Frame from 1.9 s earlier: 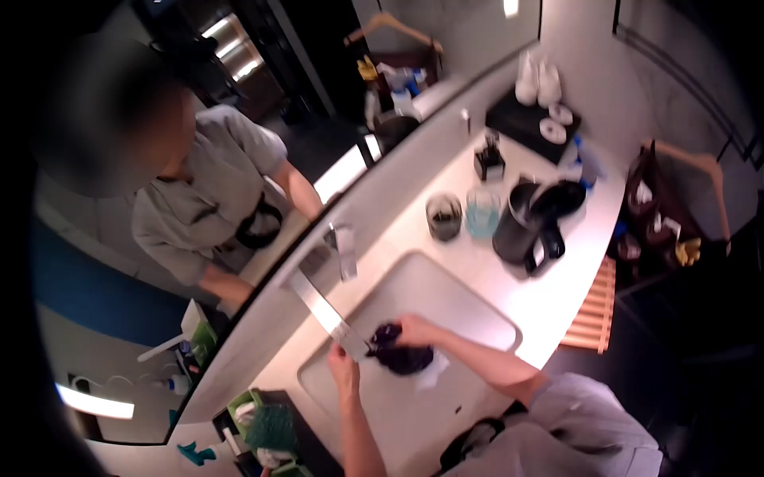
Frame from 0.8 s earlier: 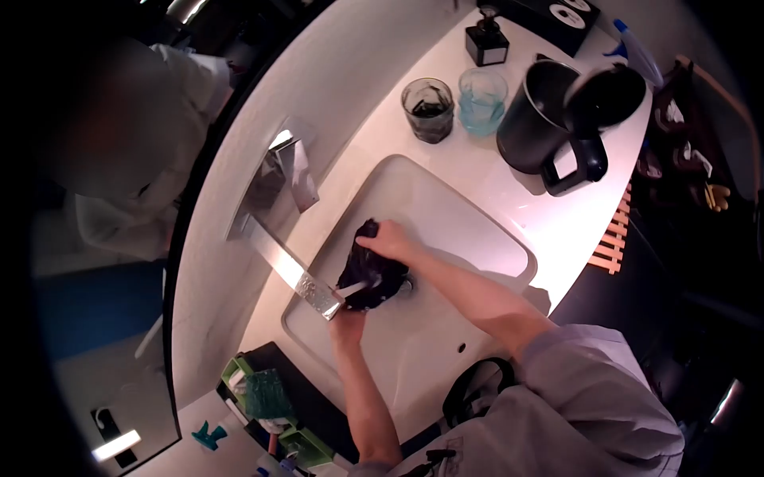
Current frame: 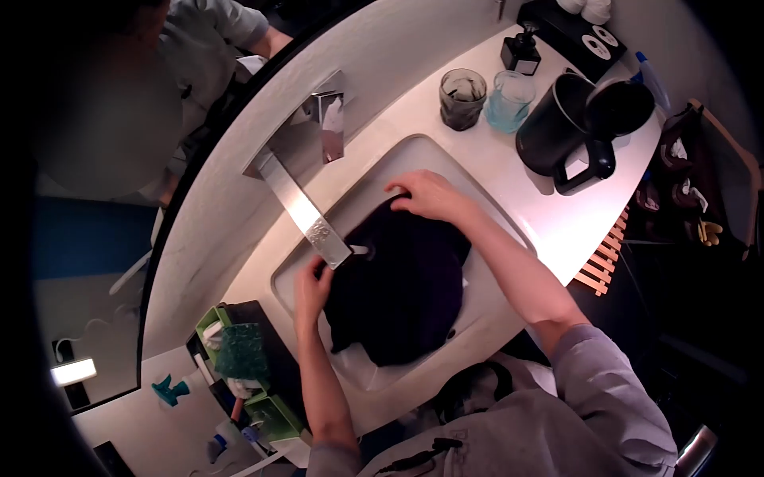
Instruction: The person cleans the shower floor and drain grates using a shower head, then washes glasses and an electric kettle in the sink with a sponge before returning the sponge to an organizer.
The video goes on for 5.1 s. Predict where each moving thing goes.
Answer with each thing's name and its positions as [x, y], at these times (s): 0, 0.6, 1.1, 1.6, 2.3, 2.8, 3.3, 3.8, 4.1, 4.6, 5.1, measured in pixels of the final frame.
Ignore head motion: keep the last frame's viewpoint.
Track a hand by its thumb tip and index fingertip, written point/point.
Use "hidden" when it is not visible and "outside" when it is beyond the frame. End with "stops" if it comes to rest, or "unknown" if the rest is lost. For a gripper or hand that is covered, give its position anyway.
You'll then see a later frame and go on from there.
dark purple cloth: [396, 284] [531, 303] hidden hidden hidden hidden hidden hidden hidden hidden hidden
chrome handheld shower head: hidden hidden hidden hidden hidden hidden hidden [752, 180] [744, 206] [729, 207] [729, 204]
left hand: [333, 267]/[328, 260] [536, 326]/[540, 309] [667, 324]/[666, 320] [733, 309]/[734, 308] [734, 214]/[731, 208] unknown
right hand: [396, 207]/[390, 189] [620, 355]/[623, 342] [698, 383]/[698, 378] [707, 361]/[706, 358] unknown

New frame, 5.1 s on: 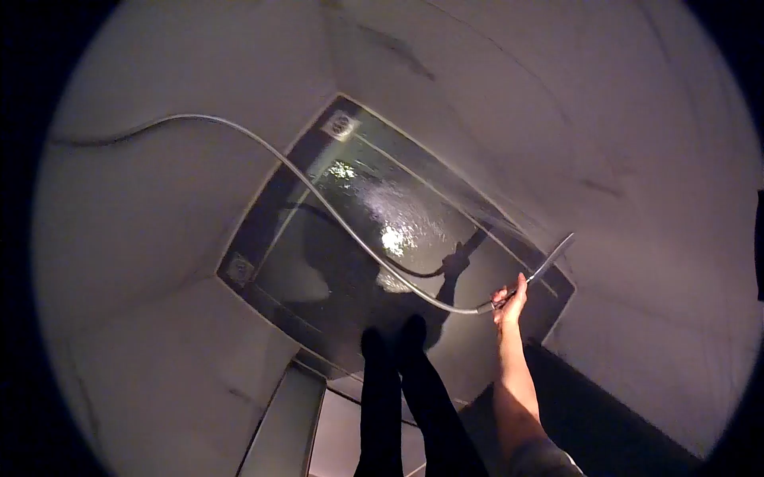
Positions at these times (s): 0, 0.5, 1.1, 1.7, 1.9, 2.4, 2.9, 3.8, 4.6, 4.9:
chrome handheld shower head: [541, 267] [299, 208] [411, 407] [410, 476] [401, 440] [262, 303] [433, 107] [449, 147] [392, 132] [414, 137]
round metal drain grate: [340, 124] [340, 124] [340, 124] [340, 124] [340, 124] [340, 124] [340, 124] [354, 130] [343, 152] [404, 190]
left hand: [396, 460]/[387, 446] [436, 451]/[428, 439] [530, 434]/[529, 429] [570, 413]/[567, 407] [568, 400]/[564, 397] [443, 408]/[447, 399] [341, 193]/[351, 198] [351, 133]/[345, 123] [346, 148]/[346, 150] [357, 135]/[350, 129]
right hand: [523, 273]/[513, 289] [377, 267]/[397, 273] [455, 362]/[454, 348] [429, 430]/[426, 423] [423, 389]/[417, 377] [342, 325]/[352, 306] [449, 175]/[455, 189] [449, 199]/[452, 208] [401, 176]/[406, 179] [424, 189]/[432, 195]

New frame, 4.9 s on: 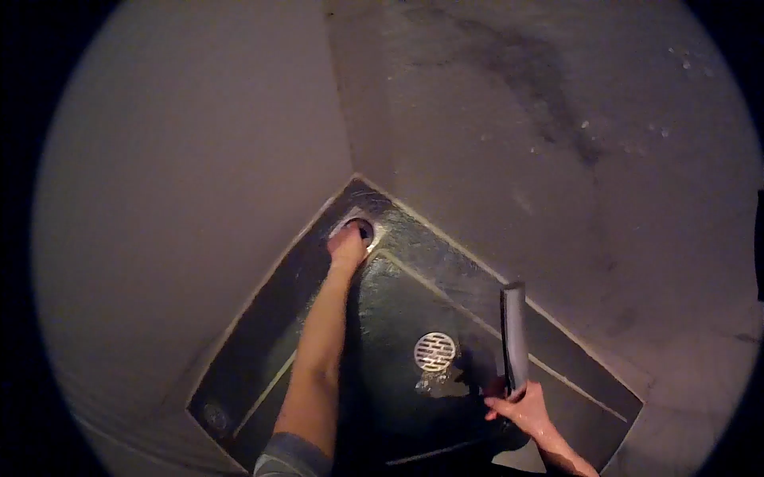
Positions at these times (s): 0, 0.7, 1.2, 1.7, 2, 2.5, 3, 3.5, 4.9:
chrome handheld shower head: [514, 342] [486, 346] [387, 370] [420, 330] [428, 329] [482, 324] [490, 352] [374, 378] [544, 343]
black drain insert with red ring: [361, 230] [380, 240] [369, 314] [397, 378] [401, 365] [460, 329] stops
left hand: [367, 241]/[355, 228] [370, 241]/[373, 242] [350, 327]/[366, 314] [372, 371]/[384, 370] [267, 335]/[275, 333] outside [214, 421]/[201, 415] [289, 368]/[297, 371] [404, 374]/[406, 352]
right hand: [488, 401]/[499, 409] [469, 398]/[484, 404] [412, 414]/[427, 407] [401, 396]/[402, 395] [417, 384]/[419, 382] [468, 383]/[483, 378] [473, 412]/[496, 400] [383, 447]/[400, 449] [521, 398]/[530, 401]

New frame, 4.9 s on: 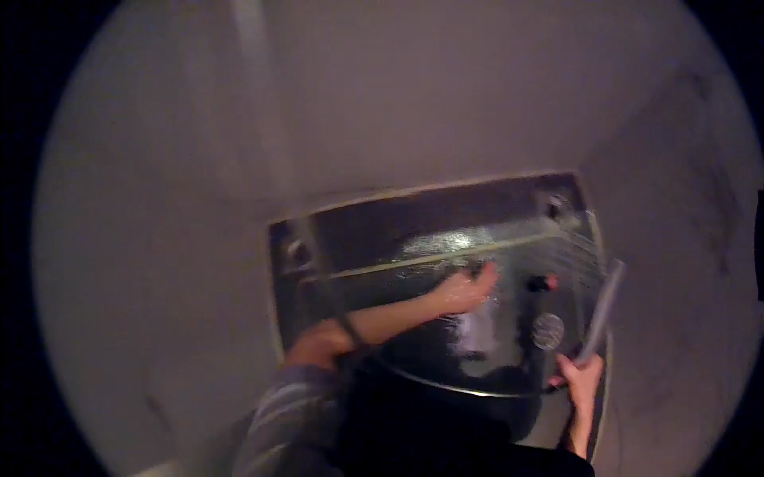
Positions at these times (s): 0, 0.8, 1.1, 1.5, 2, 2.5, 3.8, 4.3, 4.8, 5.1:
chrome handheld shower head: [599, 314] [566, 315] [605, 303] [500, 294] [565, 296] [586, 270] [574, 350] [623, 364] [571, 388] outside
black drain insert with red ring: [298, 253] [359, 258] [392, 261] [460, 265] [499, 273] [525, 308] [533, 285] [504, 296] stops
left hand: [471, 294]/[485, 276] [304, 265]/[299, 249] [293, 256]/[292, 245] [466, 246]/[480, 248] [497, 275]/[507, 266] [518, 281]/[522, 287] [535, 292]/[543, 274] [500, 304]/[508, 277] [318, 417]/[319, 417] outside
right hand: [558, 355]/[560, 367] [525, 358]/[526, 375] [556, 347]/[555, 363] [484, 365]/[497, 365] [522, 349]/[527, 356] [542, 316]/[538, 331] [546, 400]/[539, 412] [586, 389]/[585, 396] [561, 468]/[589, 446] outside

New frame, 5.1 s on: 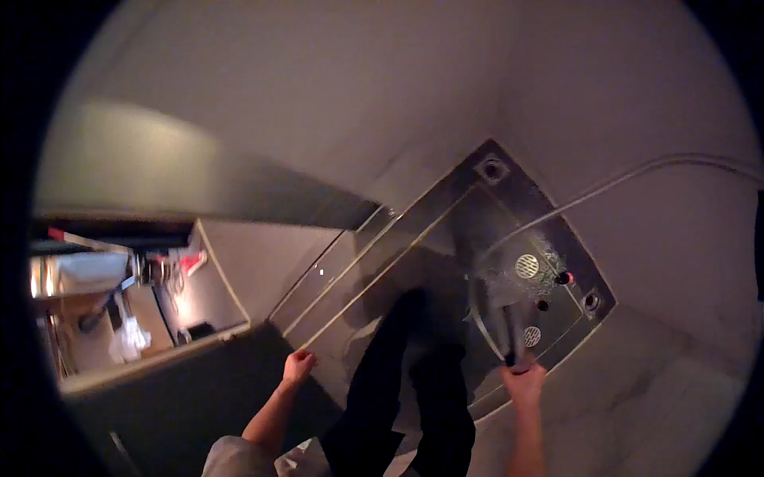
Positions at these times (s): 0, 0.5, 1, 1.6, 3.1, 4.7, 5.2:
chrome handheld shower head: [516, 336] [323, 350] [341, 393] [455, 404] outside hidden hidden
left hand: [314, 359]/[315, 360] outside outside [318, 455]/[324, 457] [493, 422]/[488, 420] unknown
right hand: [490, 373]/[505, 365] [341, 376]/[350, 368] [356, 410]/[362, 405] [450, 429]/[460, 422] [410, 473]/[403, 468] unknown

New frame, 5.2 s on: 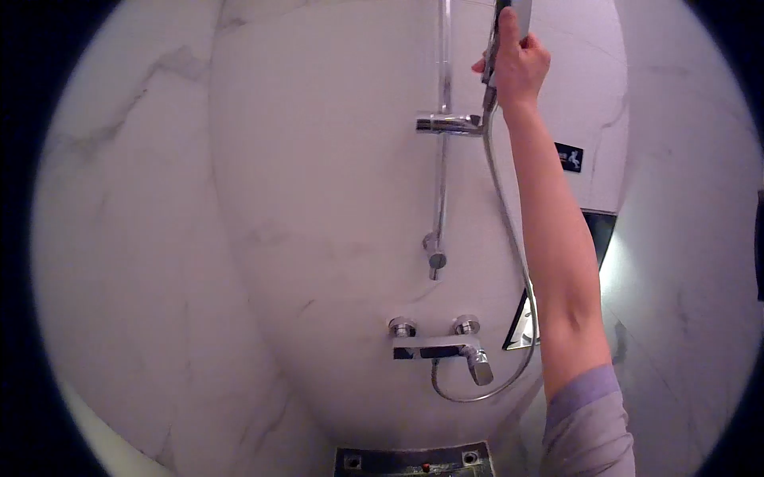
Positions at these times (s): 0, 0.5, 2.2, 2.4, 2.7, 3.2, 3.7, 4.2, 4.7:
dark purple cloth: hidden hidden [137, 342] [137, 342] [140, 335] [132, 315] [138, 325] [126, 311] [136, 318]

